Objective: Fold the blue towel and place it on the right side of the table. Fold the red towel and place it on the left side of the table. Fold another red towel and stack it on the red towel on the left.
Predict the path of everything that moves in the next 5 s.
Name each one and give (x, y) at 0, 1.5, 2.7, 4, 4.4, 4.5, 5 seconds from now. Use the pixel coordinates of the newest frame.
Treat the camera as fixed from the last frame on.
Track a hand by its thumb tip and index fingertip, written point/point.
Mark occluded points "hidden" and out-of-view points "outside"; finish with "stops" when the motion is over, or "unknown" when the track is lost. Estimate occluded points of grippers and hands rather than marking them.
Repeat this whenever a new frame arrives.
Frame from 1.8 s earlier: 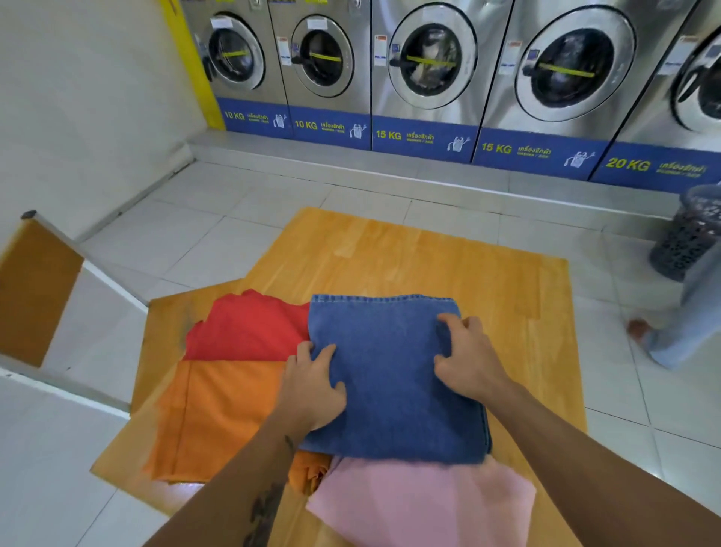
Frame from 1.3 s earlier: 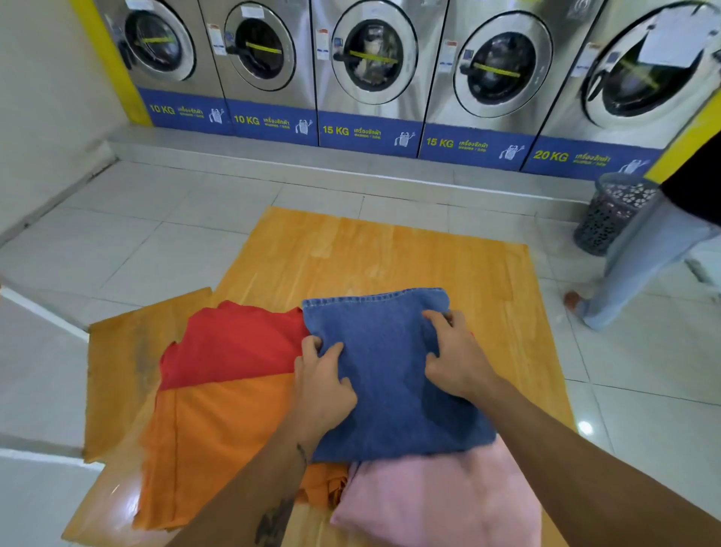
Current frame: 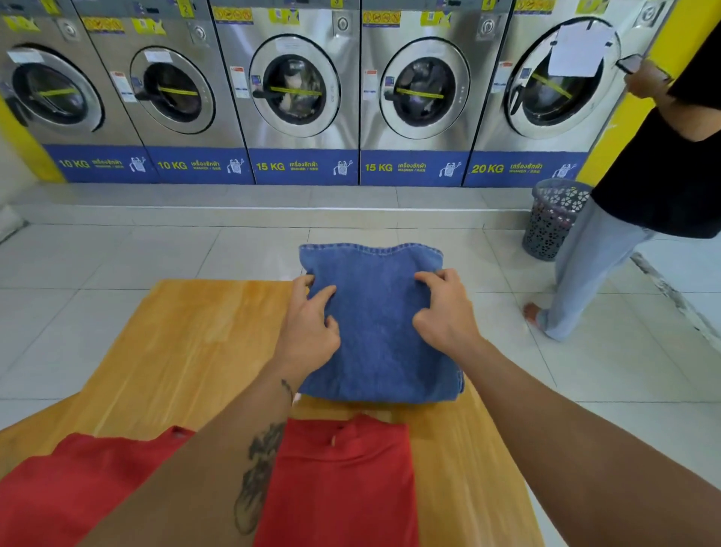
folded blue denim cloth: (377, 323) (368, 339) stops
folded red cloth: (85, 491) (113, 491) (130, 479) (188, 322) (177, 320) stops
left hand: (329, 320)/(329, 290) (52, 508)/(91, 476) (36, 475)/(53, 421) (121, 329)/(136, 307) (143, 434)/(175, 411) (168, 461)/(198, 431) (255, 494)/(254, 430)
right hand: (425, 318)/(418, 281) (210, 494)/(226, 456) (127, 464)/(164, 402) (219, 326)/(233, 299) (256, 439)/(279, 403) (283, 475)/(307, 440) (366, 498)/(403, 452)

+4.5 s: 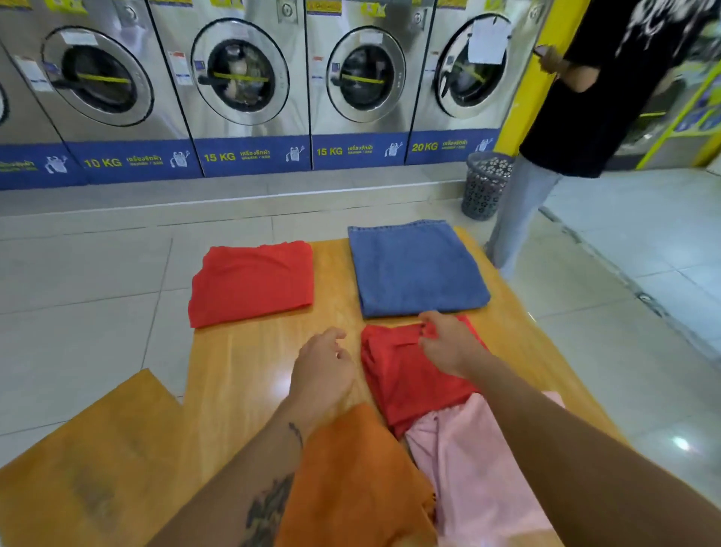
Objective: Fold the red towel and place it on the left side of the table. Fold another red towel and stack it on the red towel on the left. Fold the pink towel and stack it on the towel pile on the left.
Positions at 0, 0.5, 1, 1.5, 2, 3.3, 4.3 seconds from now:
folded red cloth: (419, 372) (423, 368) (421, 357) (284, 335) (262, 356) (259, 341) (259, 341)
folded pink cloth: (484, 468) (484, 468) (484, 468) (484, 468) (484, 468) (484, 468) (512, 457)
folded orange cloth: (355, 485) (355, 485) (355, 485) (355, 485) (355, 485) outside outside
left hand: (340, 348)/(347, 330) (391, 369)/(369, 333) (384, 346)/(392, 309) (223, 322)/(238, 282) (234, 366)/(223, 332) outside/(253, 499) (474, 463)/(452, 419)
right hand: (420, 341)/(418, 325) (464, 354)/(473, 327) (456, 335)/(440, 303) (316, 315)/(312, 279) (279, 370)/(284, 337) (343, 543)/(345, 478) (562, 454)/(557, 406)

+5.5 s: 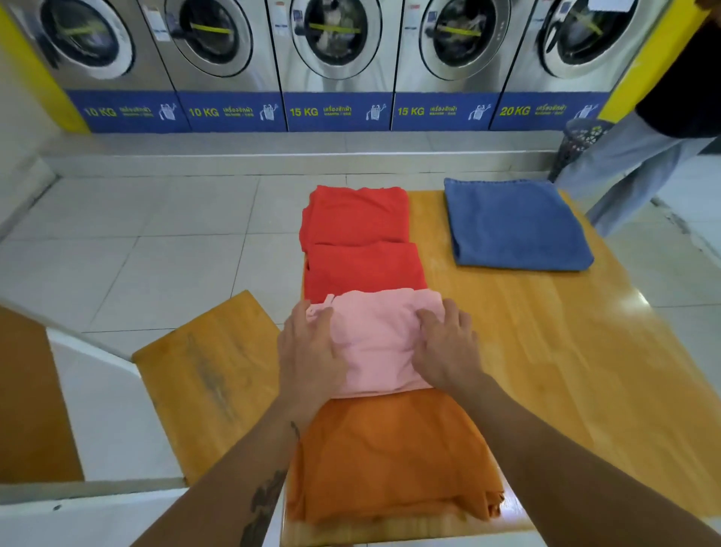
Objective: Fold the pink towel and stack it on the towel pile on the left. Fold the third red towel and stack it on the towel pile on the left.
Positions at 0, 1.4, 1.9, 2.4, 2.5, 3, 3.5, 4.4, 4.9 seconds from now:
folded red cloth: (364, 268) (364, 268) (364, 268) (364, 268) (364, 268) (364, 268) (364, 268) (364, 268) (367, 285)
folded pink cloth: (377, 341) (383, 345) (380, 343) (381, 336) (382, 326) (374, 254) (361, 189) (358, 209) (359, 220)
left hand: (334, 347)/(336, 313) (334, 352)/(343, 332) (332, 358)/(306, 328) (335, 337)/(331, 295) (333, 327)/(331, 281) (323, 250)/(318, 213) (321, 190)/(318, 161) (345, 213)/(346, 198) (328, 268)/(306, 250)
right hand: (421, 340)/(415, 308) (436, 361)/(439, 324) (437, 344)/(451, 315) (432, 335)/(433, 295) (435, 327)/(435, 288) (422, 246)/(424, 210) (400, 190)/(393, 173) (376, 213)/(376, 194) (397, 259)/(411, 233)

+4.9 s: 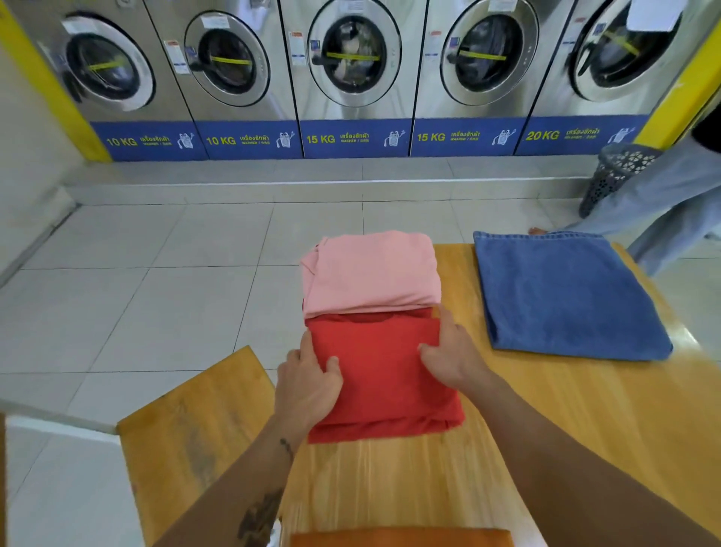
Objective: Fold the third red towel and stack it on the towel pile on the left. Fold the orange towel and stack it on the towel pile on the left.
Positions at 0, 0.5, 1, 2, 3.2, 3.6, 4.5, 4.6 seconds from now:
folded red cloth: (381, 374) (372, 446) (385, 242) (375, 260) (362, 297) stops
left hand: (333, 357)/(308, 329) (327, 394)/(321, 330) (332, 250)/(324, 200) (360, 259)/(353, 243) (301, 418)/(314, 390) outside/(312, 513) outside outside
right hand: (419, 348)/(436, 309) (422, 386)/(422, 337) (418, 242)/(423, 202) (385, 253)/(390, 231) (429, 377)/(435, 344) (464, 546)/(471, 492) outside outside

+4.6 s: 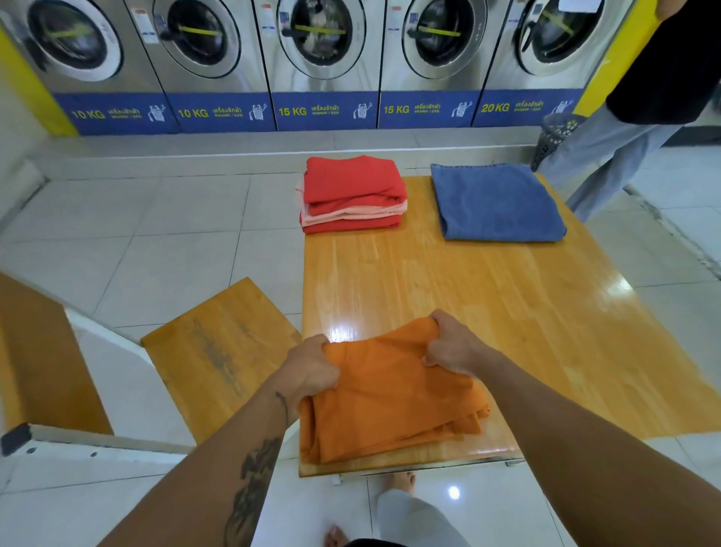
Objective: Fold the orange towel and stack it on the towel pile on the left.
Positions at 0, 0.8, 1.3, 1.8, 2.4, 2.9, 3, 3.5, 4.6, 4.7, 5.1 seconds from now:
folded orange cloth: (391, 391) (365, 173) (355, 159) (349, 171) (343, 163) (346, 162) (345, 165) (353, 168) (355, 182) (355, 181) (355, 169)
left hand: (333, 379)/(337, 355) (327, 168)/(322, 148) (326, 158)/(313, 142) (323, 187)/(310, 174) (305, 172)/(302, 177) (302, 174)/(298, 178) (300, 185)/(297, 188) (311, 183)/(300, 178) (303, 168)/(296, 170) (301, 166)/(296, 170) (338, 160)/(330, 148)
right hand: (425, 357)/(422, 330) (401, 170)/(408, 150) (377, 154)/(381, 129) (359, 176)/(362, 159) (369, 171)/(369, 154) (359, 176)/(360, 165) (362, 176)/(363, 167) (408, 172)/(408, 168) (395, 168)/(404, 178) (397, 166)/(402, 176) (371, 161)/(378, 148)

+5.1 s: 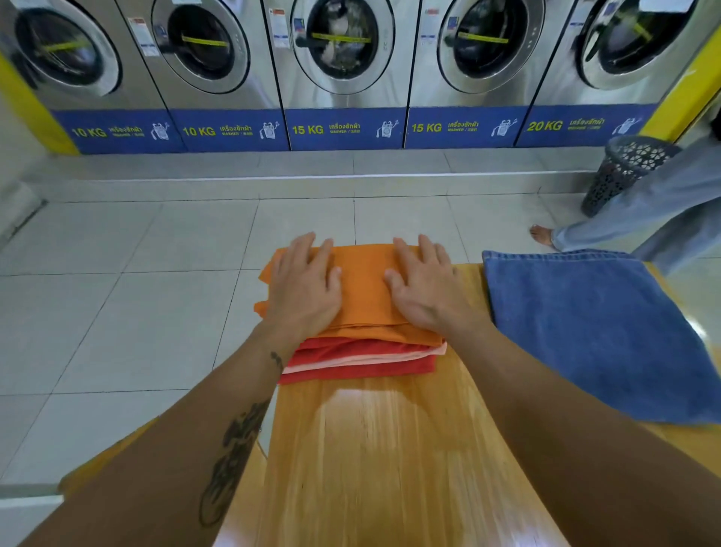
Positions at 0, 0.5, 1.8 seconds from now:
left hand: (334, 268)/(324, 242) (341, 292)/(324, 259) (355, 283)/(346, 263)
right hand: (389, 271)/(402, 241) (398, 297)/(408, 264) (401, 296)/(409, 261)

